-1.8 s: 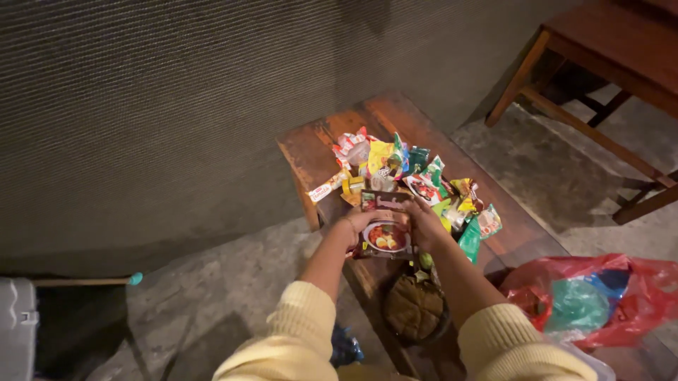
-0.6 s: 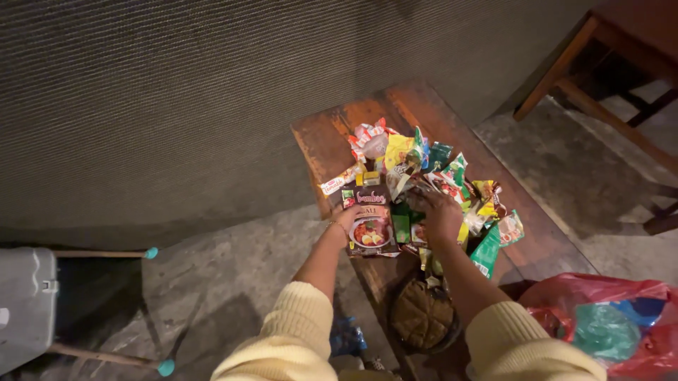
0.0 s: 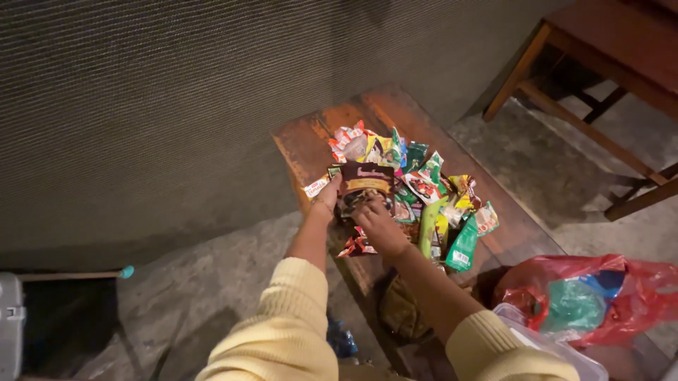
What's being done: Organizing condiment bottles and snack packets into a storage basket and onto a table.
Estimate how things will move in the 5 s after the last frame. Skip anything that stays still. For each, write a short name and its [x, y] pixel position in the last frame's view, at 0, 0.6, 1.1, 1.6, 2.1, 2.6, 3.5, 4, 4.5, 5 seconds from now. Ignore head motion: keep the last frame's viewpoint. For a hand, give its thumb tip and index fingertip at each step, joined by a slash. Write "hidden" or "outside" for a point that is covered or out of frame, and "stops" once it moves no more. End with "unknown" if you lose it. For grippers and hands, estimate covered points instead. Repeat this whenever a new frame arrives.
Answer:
stack of Bamboe seasoning packets: [361, 197] [353, 202] [350, 204] [347, 202] [355, 206] [353, 215] [353, 226] [342, 231] [325, 238] [331, 229]
dark Bamboe packet with gold label: [368, 189] [353, 198] [349, 200] [347, 198] [355, 202] [353, 221] hidden hidden hidden hidden
Bamboe packet with green label: hidden hidden hidden hidden [403, 166] [353, 195] [349, 219] [341, 227] [323, 234] [329, 224]
left hand: [344, 171]/[352, 179] [352, 189]/[348, 186] [348, 192]/[347, 191] [347, 189]/[346, 189] [339, 181]/[343, 188] [322, 187]/[331, 192] [333, 201]/[351, 203] [339, 221]/[336, 217] [318, 226]/[318, 224] [321, 215]/[320, 213]
right hand: [367, 225]/[354, 213] [408, 211]/[416, 196] [400, 207]/[405, 197] [431, 192]/[428, 186] [419, 173]/[417, 167] [374, 201]/[372, 204] [360, 216]/[380, 203] [373, 206]/[374, 206] [370, 238]/[377, 206] [392, 188]/[396, 187]

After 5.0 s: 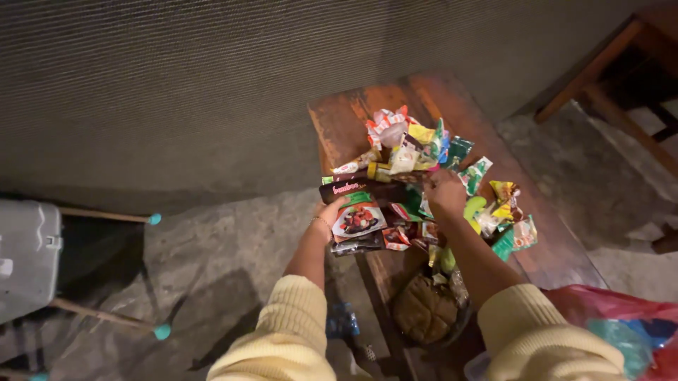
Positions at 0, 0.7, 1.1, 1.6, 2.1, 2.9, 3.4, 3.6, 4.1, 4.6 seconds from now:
stack of Bamboe seasoning packets: [355, 215] [374, 208] [373, 214] [373, 216] [373, 224] [387, 206] [381, 218] [383, 220] [365, 250] [345, 323]
Bamboe Balado packet: [400, 186] [383, 188] [375, 202] [373, 210] [374, 220] hidden hidden hidden hidden hidden
maroon Bamboe packet with lilac label: hidden [438, 234] [438, 234] [438, 234] [429, 231] [402, 195] [386, 211] [384, 216] [369, 248] [346, 324]
left hand: [348, 198]/[346, 196] [359, 191]/[365, 197] [350, 183]/[368, 194] [373, 206]/[369, 199] [374, 216]/[369, 205] [381, 181]/[380, 178] [378, 194]/[393, 200] [375, 201]/[385, 204] [357, 229]/[366, 231] [331, 311]/[336, 300]
right hand: [428, 181]/[432, 181] [365, 217]/[357, 210] [383, 197]/[408, 192] [406, 205]/[401, 204] [421, 240]/[432, 229] [396, 219]/[387, 214] [407, 204]/[433, 187] [401, 204]/[400, 199] [377, 242]/[371, 241] [358, 309]/[352, 303]

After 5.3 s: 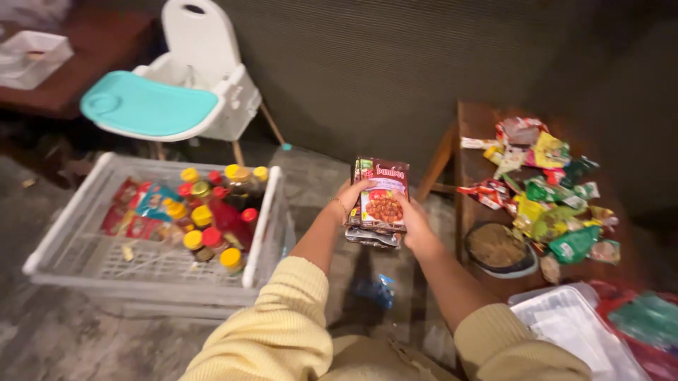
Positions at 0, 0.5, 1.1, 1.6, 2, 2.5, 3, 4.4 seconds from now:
stack of Bamboe seasoning packets: [378, 200] [278, 217] [174, 243] [127, 232] [139, 221] [131, 241] [143, 242] [137, 248]
maroon Bamboe packet with lilac label: [382, 194] [279, 211] [171, 237] [125, 229] [138, 230] [130, 246] [141, 248] [137, 257]
left hand: [374, 182]/[374, 179] [263, 201]/[268, 194] [145, 230]/[155, 221] [100, 224]/[103, 209] [117, 228]/[108, 202] [112, 241]/[110, 221] [106, 240]/[102, 226] [92, 247]/[70, 225]
right hand: [394, 191]/[387, 193] [290, 208]/[289, 205] [183, 229]/[190, 226] [120, 246]/[130, 222] [134, 243]/[142, 215] [124, 262]/[138, 236] [135, 265]/[146, 252] [135, 269]/[136, 257]

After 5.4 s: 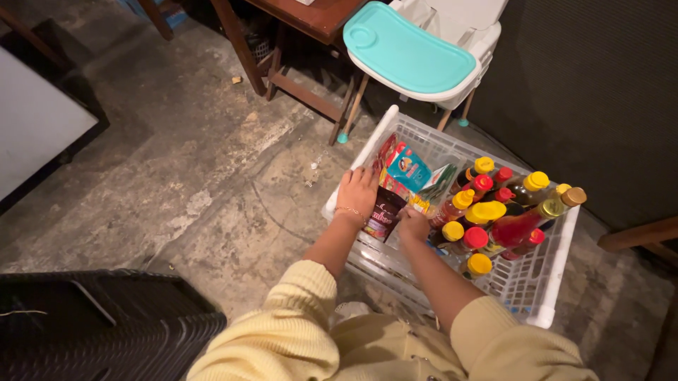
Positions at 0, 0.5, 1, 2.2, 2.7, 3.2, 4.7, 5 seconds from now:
left hand: [375, 189]/[375, 176] [393, 202]/[383, 169] [420, 171]/[408, 148] outside outside outside outside outside
right hand: [402, 209]/[405, 209] [396, 219]/[386, 216] [422, 205]/[419, 218] outside outside outside outside outside

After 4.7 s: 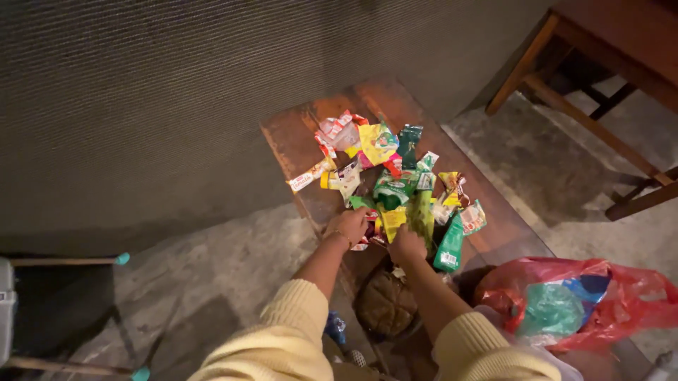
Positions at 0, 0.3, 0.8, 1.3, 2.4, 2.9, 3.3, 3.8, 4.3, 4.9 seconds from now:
yellow Racik seasoning packet: [393, 221] [400, 219] [394, 179] [407, 172] [395, 165] [391, 164] [384, 167] [338, 173] [325, 164] [316, 155]
crumpled yellow and brown packet: [452, 188] [452, 188] [452, 188] [461, 180] [462, 181] [457, 171] [394, 174] [351, 177] [340, 165] [337, 157]
pink and yellow Racik packet: [383, 163] [383, 163] [383, 163] [383, 163] [383, 163] [383, 163] [383, 163] [383, 163] [383, 163] [403, 154]
left hand: [366, 220]/[369, 214] [374, 205]/[376, 197] [388, 177]/[385, 174] [401, 172]/[396, 167] [387, 160]/[388, 159] [379, 159]/[381, 155] [370, 151]/[379, 157] [340, 169]/[337, 165] [323, 157]/[321, 154] [315, 148]/[313, 149]
right hand: [389, 245]/[403, 232] [398, 236]/[405, 227] [404, 196]/[401, 187] [459, 190]/[456, 193] [469, 189]/[475, 190] [473, 184]/[480, 182] [417, 175]/[417, 167] [376, 178]/[371, 172] [388, 175]/[386, 171] [402, 163]/[401, 160]

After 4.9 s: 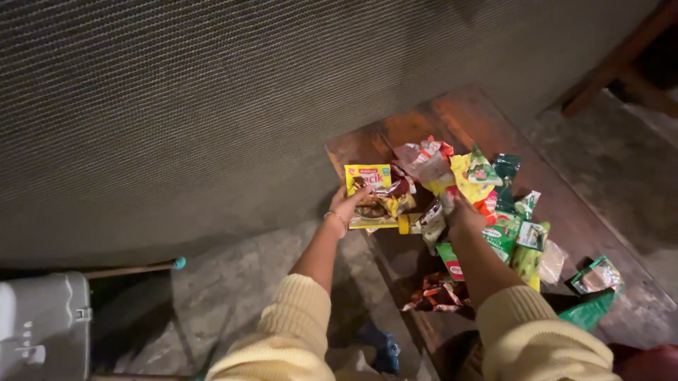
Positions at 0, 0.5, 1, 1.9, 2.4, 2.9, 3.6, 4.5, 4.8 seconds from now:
yellow Racik seasoning packet: [370, 196] [382, 193] [438, 186] [492, 212] [478, 251] [442, 260] [435, 261] [447, 259] [468, 262]
crumpled yellow and brown packet: [391, 197] [396, 197] [425, 204] [493, 221] [495, 253] [452, 261] [445, 260] [458, 259] [480, 264]
pink and yellow Racik packet: [472, 201] [466, 200] [485, 192] [542, 216] [479, 277] [443, 293] [439, 295] [450, 297] [466, 299]
yellow Racik packet with fried chicken picture: [467, 286] [467, 286] [467, 286] [467, 286] [467, 286] [467, 286] [488, 287] [494, 298] [526, 295]
green banana: [525, 265] [525, 265] [525, 265] [525, 265] [525, 265] [515, 266] [532, 289] stops
left hand: [368, 188]/[362, 185] [384, 185]/[375, 180] [452, 194]/[440, 179] [478, 196]/[480, 194] [486, 256]/[455, 217] [447, 261]/[432, 238] [439, 259]/[427, 238] [453, 260]/[438, 231] [469, 260]/[455, 231]
right hand: [456, 198]/[454, 194] [471, 205]/[471, 205] [467, 214]/[475, 209] [525, 211]/[544, 203] [501, 243]/[485, 239] [487, 275]/[471, 285] [484, 300]/[519, 306] [503, 296]/[482, 281] [532, 287]/[511, 278]

